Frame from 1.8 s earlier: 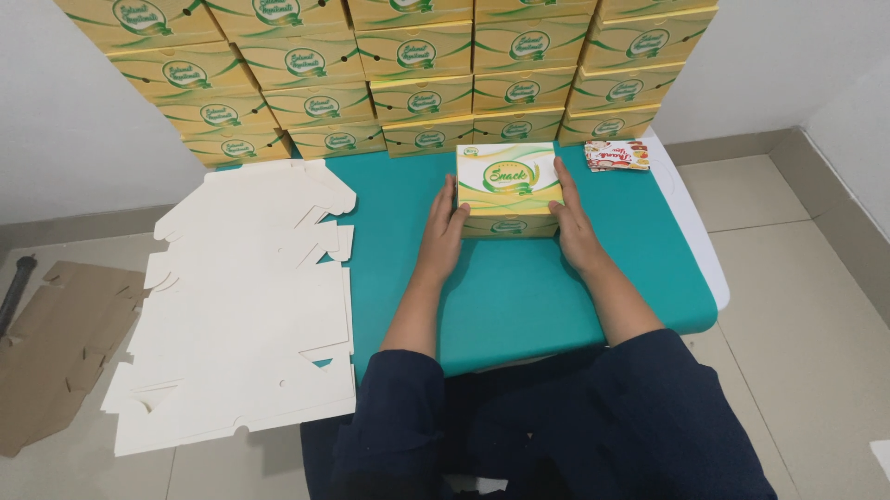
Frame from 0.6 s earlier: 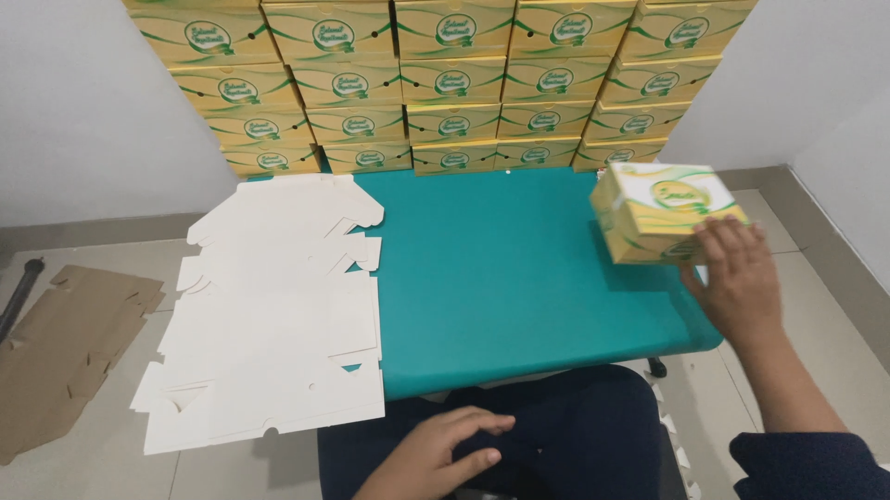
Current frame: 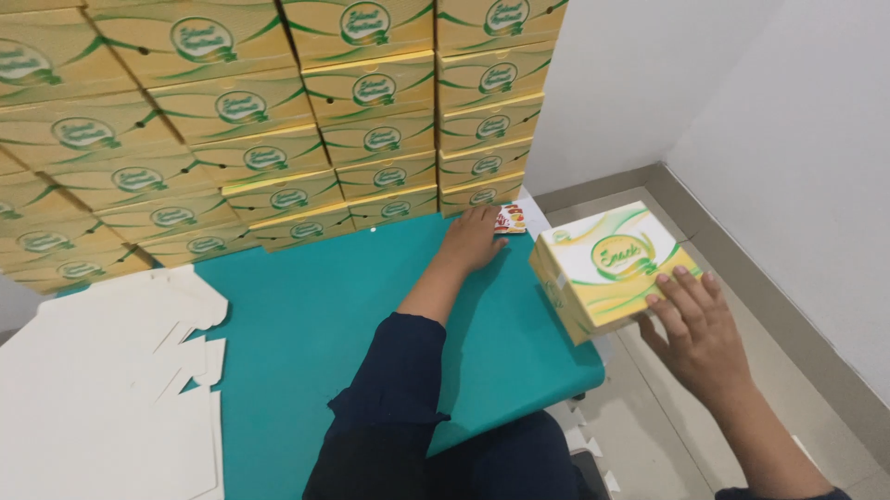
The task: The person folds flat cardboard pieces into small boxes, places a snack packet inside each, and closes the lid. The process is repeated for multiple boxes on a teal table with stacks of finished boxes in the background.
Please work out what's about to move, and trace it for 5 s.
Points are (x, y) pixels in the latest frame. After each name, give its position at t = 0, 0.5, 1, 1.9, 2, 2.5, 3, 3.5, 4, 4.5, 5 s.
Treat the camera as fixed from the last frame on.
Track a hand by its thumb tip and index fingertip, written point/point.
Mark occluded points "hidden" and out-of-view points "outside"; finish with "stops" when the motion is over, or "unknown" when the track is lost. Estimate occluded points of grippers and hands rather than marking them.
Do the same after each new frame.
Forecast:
yellow and white snack box: (612, 268) (652, 241) (545, 211) (520, 195) stops
stack of thank-you cards: (503, 219) (526, 210) (451, 303) (434, 311) (436, 309) (417, 321) (500, 291) (546, 268) stops
flat die-cut box blank: (97, 396) (97, 396) (97, 396) (97, 396) (97, 396) (97, 396) (97, 396) (97, 396) (151, 408) (136, 404) (97, 412)
left hand: (506, 239)/(498, 207) (527, 229)/(514, 200) (449, 326)/(442, 287) (433, 332)/(425, 293) (435, 329)/(427, 291) outside outside outside outside outside outside
right hand: (642, 317)/(652, 298) (673, 292)/(694, 271) (577, 249)/(567, 225) (541, 228)/(532, 204) (541, 230)/(532, 205) (446, 343)/(421, 294) (505, 311)/(482, 268) (487, 332)/(463, 296) (309, 412)/(259, 399) (337, 407)/(301, 379) (358, 405)/(325, 375)

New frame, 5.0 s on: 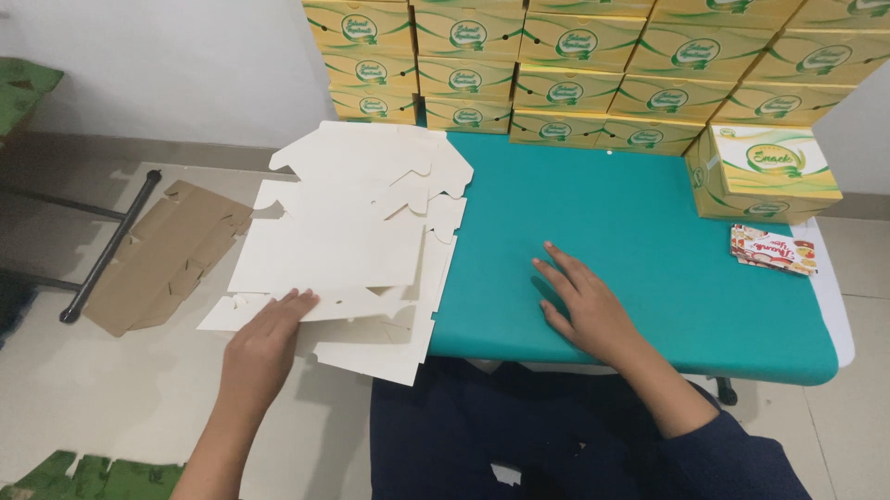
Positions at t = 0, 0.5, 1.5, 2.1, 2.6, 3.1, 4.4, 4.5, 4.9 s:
flat die-cut box blank: (338, 233) (346, 215) (588, 253) (582, 253) (580, 256) (595, 270) (597, 262) (599, 266) (595, 272)
left hand: (298, 322)/(313, 305) (319, 289)/(326, 281) (596, 334)/(626, 322) (583, 366)/(588, 316) (578, 365)/(583, 323) (624, 403)/(633, 380) (610, 360)/(597, 301) (611, 361)/(602, 303) (612, 362)/(604, 306)
right hand: (545, 303)/(531, 265) (548, 301)/(535, 266) (787, 304)/(764, 284) (586, 354)/(588, 313) (590, 351)/(606, 296) (660, 326)/(641, 311) (585, 240)/(572, 226) (591, 240)/(577, 224) (627, 257)/(633, 252)

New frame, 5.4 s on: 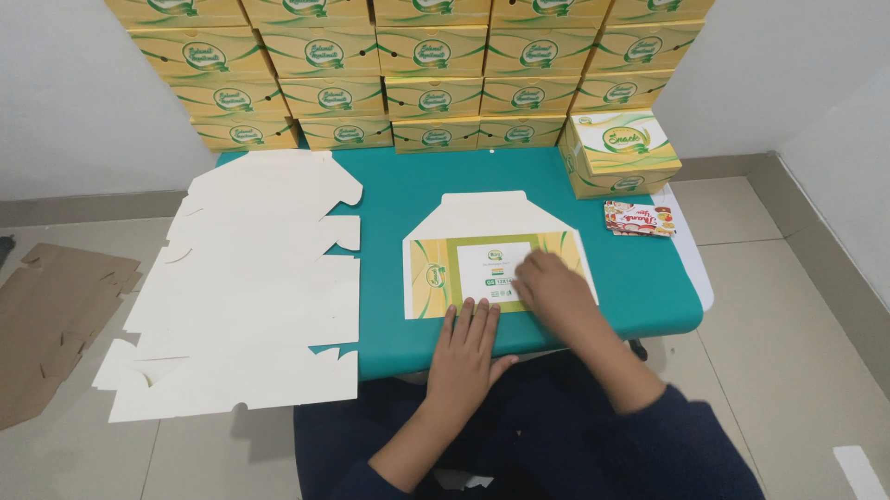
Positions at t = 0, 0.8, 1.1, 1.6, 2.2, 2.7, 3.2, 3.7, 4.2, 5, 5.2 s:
flat die-cut box blank: (496, 261) (496, 263) (498, 263) (498, 262) (534, 276) (491, 248) (491, 250) (489, 250) (488, 251) (458, 258) (493, 219)
left hand: (520, 358)/(498, 308) (513, 357)/(495, 312) (510, 363)/(496, 311) (455, 317)/(397, 284) (437, 310)/(421, 279) (480, 326)/(455, 290) (503, 362)/(478, 317) (485, 357)/(479, 318) (494, 371)/(477, 319) (494, 401)/(486, 334) (494, 401)/(487, 334)
right hand: (517, 285)/(518, 269) (546, 316)/(542, 311) (504, 324)/(501, 315) (550, 314)/(577, 277) (629, 306)/(664, 271) (516, 316)/(511, 302) (536, 310)/(527, 313) (495, 322)/(495, 322) (576, 286)/(574, 288) (542, 248)/(539, 238) (601, 239)/(600, 225)

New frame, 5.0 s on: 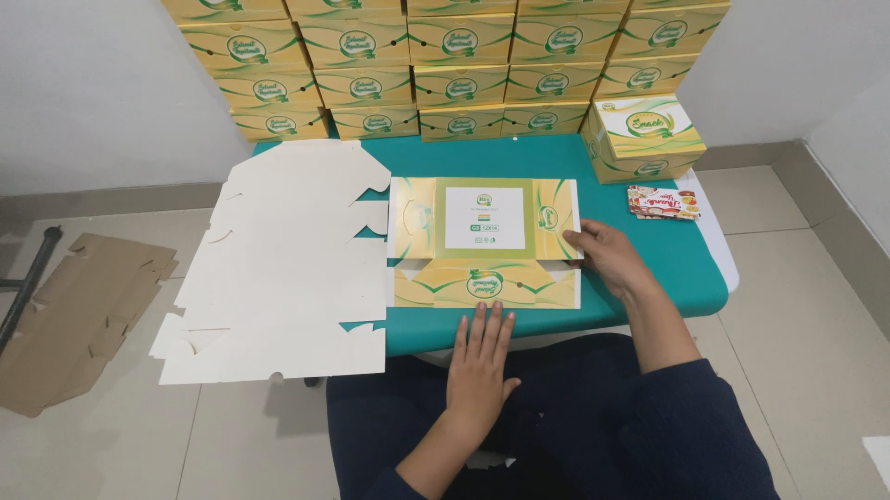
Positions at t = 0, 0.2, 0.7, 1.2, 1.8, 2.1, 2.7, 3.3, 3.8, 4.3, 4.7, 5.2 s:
flat die-cut box blank: (484, 240) (520, 200) (521, 245) (505, 252) (504, 254) (506, 253) (506, 252) (504, 250) (505, 248) (507, 251) (507, 243) (505, 241)
left hand: (519, 380)/(513, 312) (519, 379)/(514, 312) (500, 391)/(513, 372) (396, 324)/(419, 306) (405, 313)/(405, 284) (419, 329)/(416, 298) (415, 331)/(413, 293) (412, 329)/(412, 297) (410, 330)/(411, 297) (408, 337)/(418, 294) (417, 330)/(427, 291) (422, 332)/(428, 296)
right hand: (567, 230)/(564, 221) (627, 217)/(626, 204) (504, 319)/(482, 301) (545, 315)/(545, 297) (546, 306)/(545, 300) (498, 305)/(490, 295) (430, 315)/(428, 293) (427, 320)/(433, 297) (428, 321)/(432, 296) (455, 346)/(442, 295) (466, 267)/(463, 263) (500, 293)/(500, 279)

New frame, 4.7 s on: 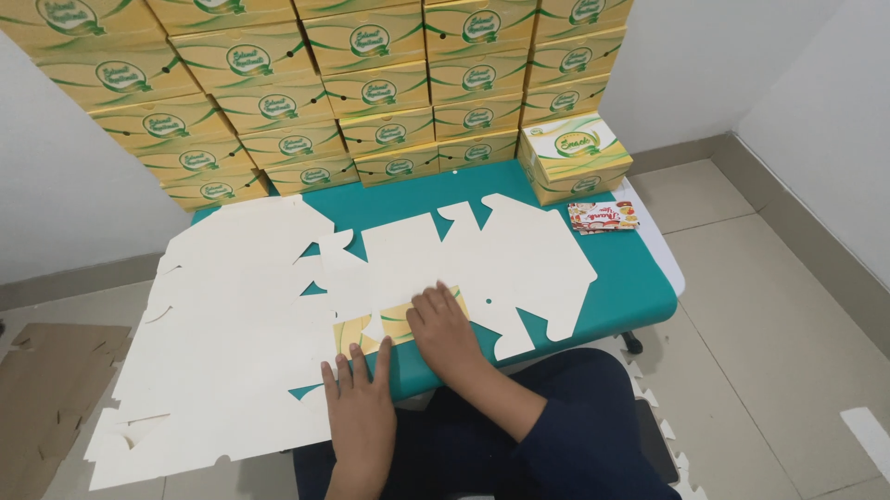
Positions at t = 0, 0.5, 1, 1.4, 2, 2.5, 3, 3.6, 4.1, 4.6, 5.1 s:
left hand: (377, 383)/(382, 341) (384, 383)/(386, 344) (442, 372)/(441, 336) (453, 356)/(451, 330) (461, 357)/(463, 317) (462, 366)/(467, 333) (471, 361)/(470, 330) (515, 376)/(493, 339) (555, 370)/(522, 322) (560, 385)/(523, 327) (558, 386)/(523, 325)
right hand: (415, 312)/(412, 309) (455, 332)/(453, 319) (451, 344)/(451, 326) (460, 348)/(453, 331) (493, 367)/(476, 333) (504, 301)/(500, 286) (492, 338)/(487, 330) (557, 355)/(542, 322) (539, 300)/(544, 280) (570, 304)/(566, 313) (555, 310)/(554, 319)

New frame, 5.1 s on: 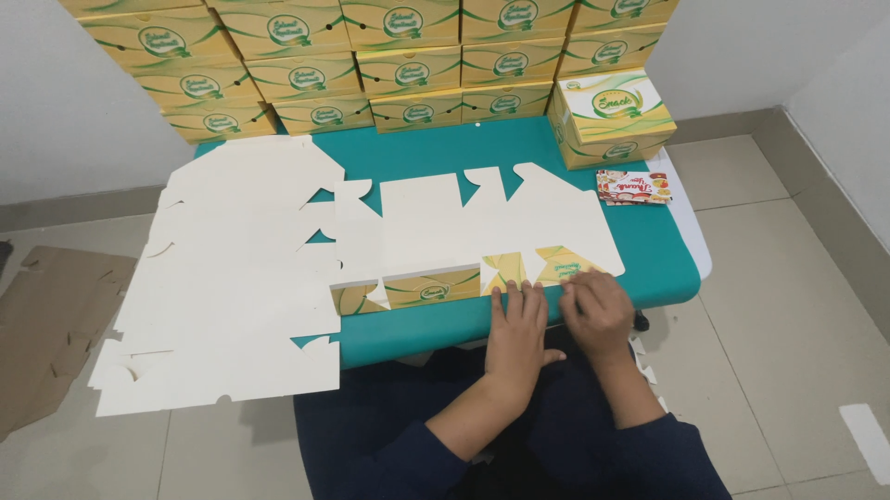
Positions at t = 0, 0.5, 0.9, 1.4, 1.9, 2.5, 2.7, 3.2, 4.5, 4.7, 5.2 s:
flat die-cut box blank: (473, 242) (468, 237) (491, 240) (497, 251) (485, 248) (487, 249) (484, 248) (483, 265) (498, 268) stops
left hand: (565, 357)/(536, 292) (562, 353)/(542, 292) (544, 362)/(546, 307) (460, 336)/(469, 322) (434, 347)/(450, 335) (456, 364)/(458, 364) (453, 364)/(457, 363) (429, 384)/(435, 377) (403, 355)/(377, 319) (395, 359)/(386, 319) (404, 359)/(391, 316)
right hand: (573, 280)/(570, 290) (622, 283)/(604, 272) (594, 350)/(595, 350) (514, 378)/(510, 361) (490, 361)/(474, 345) (477, 367)/(468, 360) (505, 355)/(497, 348) (550, 344)/(541, 330) (414, 301)/(404, 290) (410, 325)/(401, 307) (419, 326)/(418, 323)

